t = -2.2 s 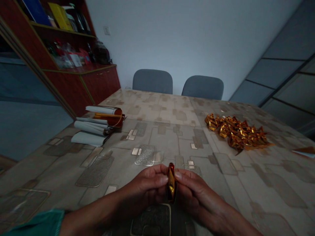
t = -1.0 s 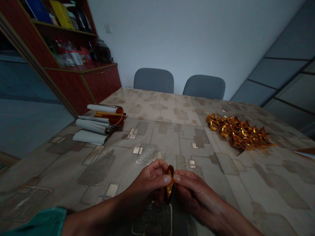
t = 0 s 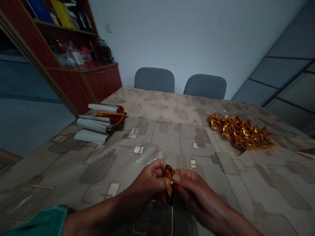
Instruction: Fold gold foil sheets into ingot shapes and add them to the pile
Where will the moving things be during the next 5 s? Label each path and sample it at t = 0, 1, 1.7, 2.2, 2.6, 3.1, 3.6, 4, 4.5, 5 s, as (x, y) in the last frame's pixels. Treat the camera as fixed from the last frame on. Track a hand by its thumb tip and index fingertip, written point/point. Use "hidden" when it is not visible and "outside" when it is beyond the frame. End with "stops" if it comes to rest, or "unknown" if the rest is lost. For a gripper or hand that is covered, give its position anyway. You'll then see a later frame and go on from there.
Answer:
gold foil ingot: (170, 184) (171, 184) (173, 181) (170, 183) (175, 179) (175, 180) (175, 183) (174, 183) (172, 181) (172, 179)
left hand: (174, 181)/(168, 176) (174, 180)/(169, 176) (171, 175)/(171, 173) (174, 175)/(168, 174) (171, 175)/(173, 163) (171, 174)/(174, 166) (172, 178)/(178, 172) (170, 176)/(173, 165) (169, 173)/(173, 165) (170, 173)/(173, 166)
right hand: (173, 173)/(180, 190) (173, 173)/(175, 186) (175, 173)/(177, 181) (172, 174)/(176, 186) (177, 170)/(179, 180) (177, 169)/(181, 183) (176, 173)/(176, 183) (175, 172)/(174, 181) (177, 172)/(177, 185) (176, 173)/(176, 185)

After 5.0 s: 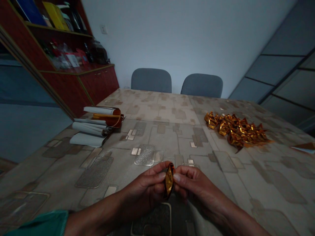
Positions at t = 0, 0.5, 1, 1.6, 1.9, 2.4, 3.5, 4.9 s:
gold foil ingot: (169, 180) (169, 185) (168, 184) (169, 181) (170, 181) (167, 173) (169, 167) (170, 167)
left hand: (168, 174)/(171, 167) (170, 181)/(172, 170) (170, 178)/(170, 172) (168, 171)/(170, 168) (168, 173)/(170, 167) (166, 168)/(167, 162) (168, 167)/(164, 166) (169, 169)/(164, 169)
right hand: (173, 173)/(174, 185) (171, 178)/(173, 182) (171, 181)/(172, 181) (173, 177)/(173, 175) (173, 177)/(173, 174) (171, 185)/(170, 174) (174, 175)/(171, 173) (174, 171)/(175, 174)

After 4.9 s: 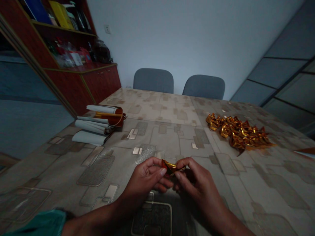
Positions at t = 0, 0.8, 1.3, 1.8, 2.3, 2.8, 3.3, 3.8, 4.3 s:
gold foil ingot: (172, 168) (171, 170) (172, 171) (174, 177) (172, 176) (174, 173) (174, 173) (172, 175) (174, 183)
left hand: (170, 169)/(165, 169) (171, 173)/(167, 171) (169, 173)/(165, 168) (170, 177)/(171, 173) (168, 173)/(172, 171) (170, 175)/(174, 168) (171, 176)/(175, 169) (171, 177)/(178, 171) (168, 181)/(168, 171)
right hand: (175, 172)/(176, 174) (177, 172)/(180, 178) (174, 176)/(177, 181) (172, 185)/(175, 191) (173, 194)/(171, 183) (177, 179)/(175, 184) (174, 179)/(171, 182) (172, 187)/(168, 182) (175, 180)/(177, 183)

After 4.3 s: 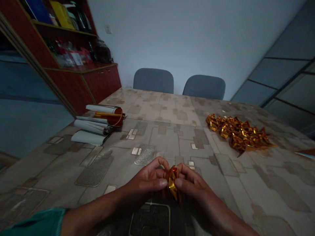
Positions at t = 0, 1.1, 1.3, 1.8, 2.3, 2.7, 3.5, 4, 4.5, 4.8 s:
gold foil ingot: (173, 184) (172, 177) (166, 166) (175, 175) (173, 188) (171, 186) (168, 187) (170, 182) (173, 167) (171, 170)
left hand: (167, 182)/(167, 172) (167, 178)/(168, 160) (163, 170)/(158, 160) (174, 193)/(166, 182) (170, 180)/(167, 179) (169, 181)/(167, 179) (165, 182)/(171, 182) (167, 185)/(172, 178) (168, 182)/(173, 163) (169, 179)/(176, 176)
right hand: (173, 181)/(175, 184) (180, 166)/(173, 174) (180, 175)/(173, 169) (177, 171)/(176, 170) (171, 186)/(173, 177) (172, 182)/(171, 175) (180, 187)/(168, 173) (173, 182)/(172, 178) (175, 171)/(176, 170) (174, 173)/(177, 179)

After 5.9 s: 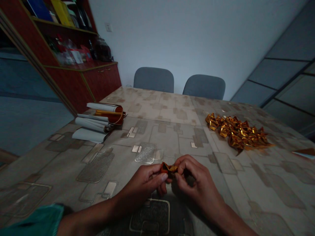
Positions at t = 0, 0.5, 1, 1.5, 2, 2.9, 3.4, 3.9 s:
gold foil ingot: (169, 170) (172, 172) (171, 174) (168, 173) (166, 173) (169, 170) (168, 171) (169, 184)
left hand: (171, 174)/(172, 181) (169, 175)/(171, 185) (171, 179)/(176, 177) (170, 178)/(176, 175) (170, 180)/(177, 176) (168, 172)/(168, 164) (167, 173)/(169, 166) (168, 182)/(175, 172)
right hand: (178, 173)/(181, 180) (173, 176)/(177, 178) (172, 179)/(174, 179) (174, 182)/(167, 173) (171, 184)/(163, 174) (177, 183)/(171, 166) (180, 174)/(173, 175) (173, 184)/(166, 168)

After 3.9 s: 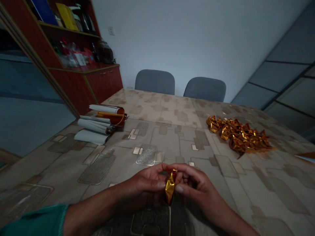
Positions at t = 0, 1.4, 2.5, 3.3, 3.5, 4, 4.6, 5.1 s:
gold foil ingot: (170, 187) (172, 169) (171, 169) (171, 174) (170, 173) (172, 176) (174, 182) (172, 180)
left hand: (170, 185)/(177, 175) (171, 172)/(173, 174) (171, 174)/(173, 176) (170, 176)/(174, 171) (169, 174)/(173, 167) (169, 179)/(175, 173) (170, 183)/(178, 180) (168, 180)/(173, 166)
right hand: (175, 187)/(167, 170) (174, 174)/(173, 169) (178, 174)/(182, 183) (172, 179)/(180, 187) (171, 180)/(178, 187) (170, 186)/(171, 186) (172, 197)/(167, 186) (173, 196)/(175, 187)

